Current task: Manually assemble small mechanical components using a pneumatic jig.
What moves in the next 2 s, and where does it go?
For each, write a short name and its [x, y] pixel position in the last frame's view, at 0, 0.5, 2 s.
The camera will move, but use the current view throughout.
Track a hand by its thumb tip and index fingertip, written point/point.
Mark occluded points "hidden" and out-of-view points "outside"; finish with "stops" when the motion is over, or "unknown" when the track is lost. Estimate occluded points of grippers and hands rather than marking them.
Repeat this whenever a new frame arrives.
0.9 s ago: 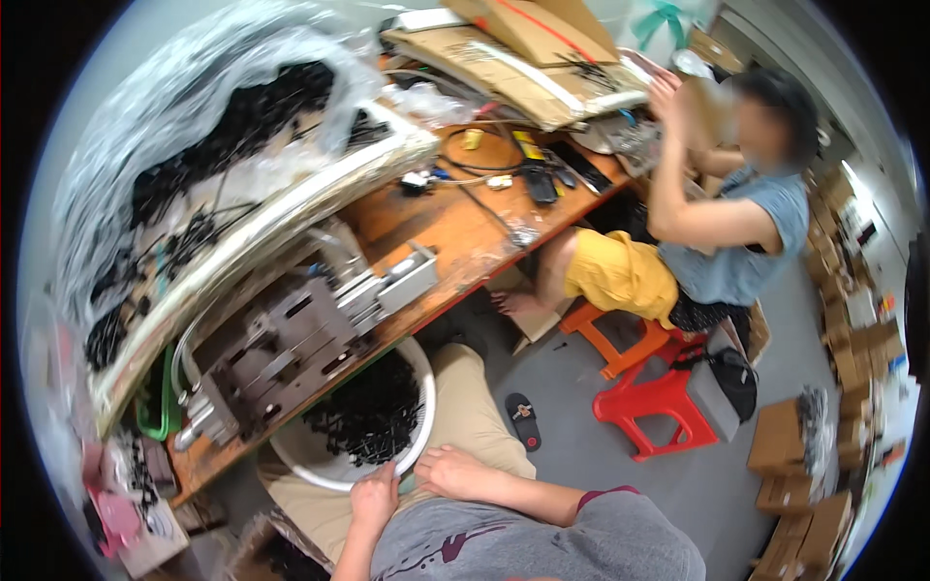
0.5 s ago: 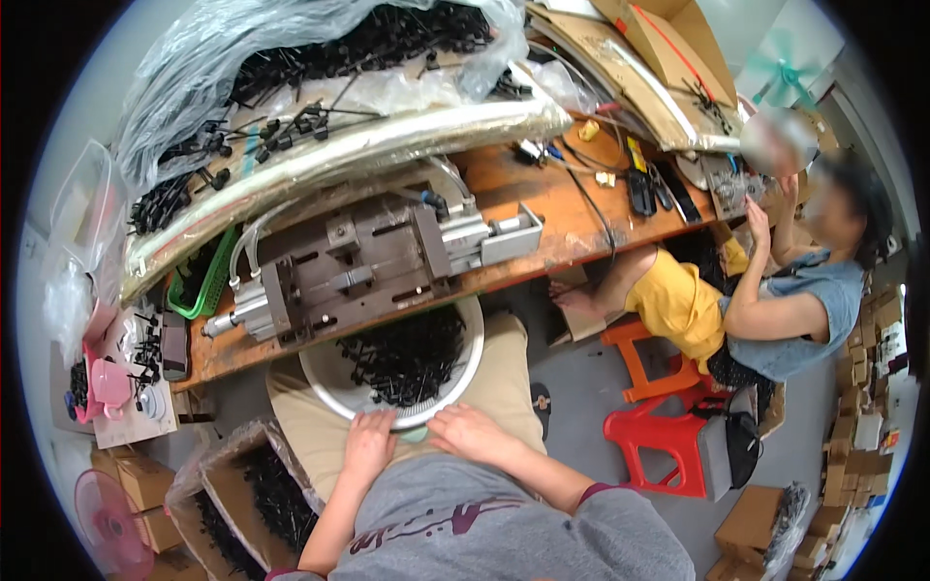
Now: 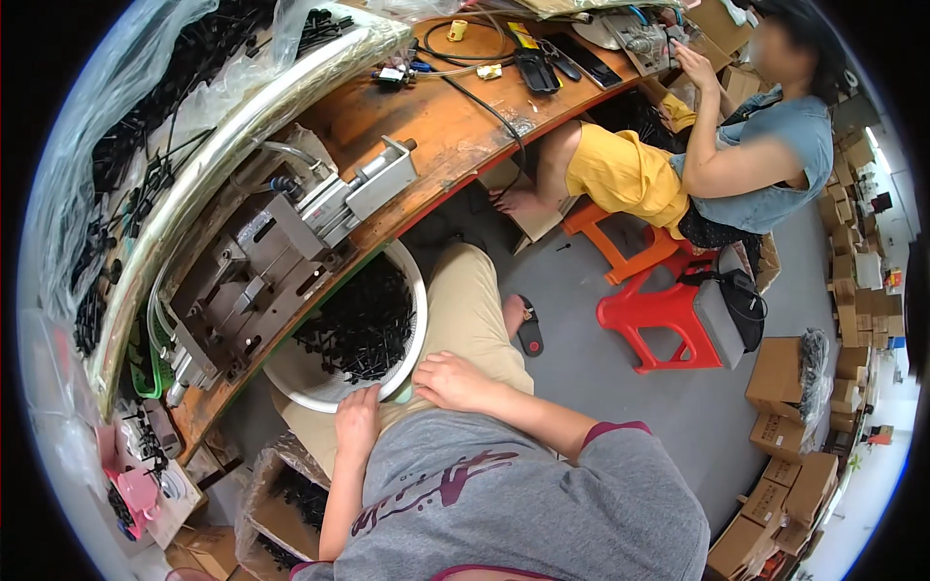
right hand: [421, 395]/[420, 386] [411, 386]/[414, 378] [414, 358]/[414, 357]

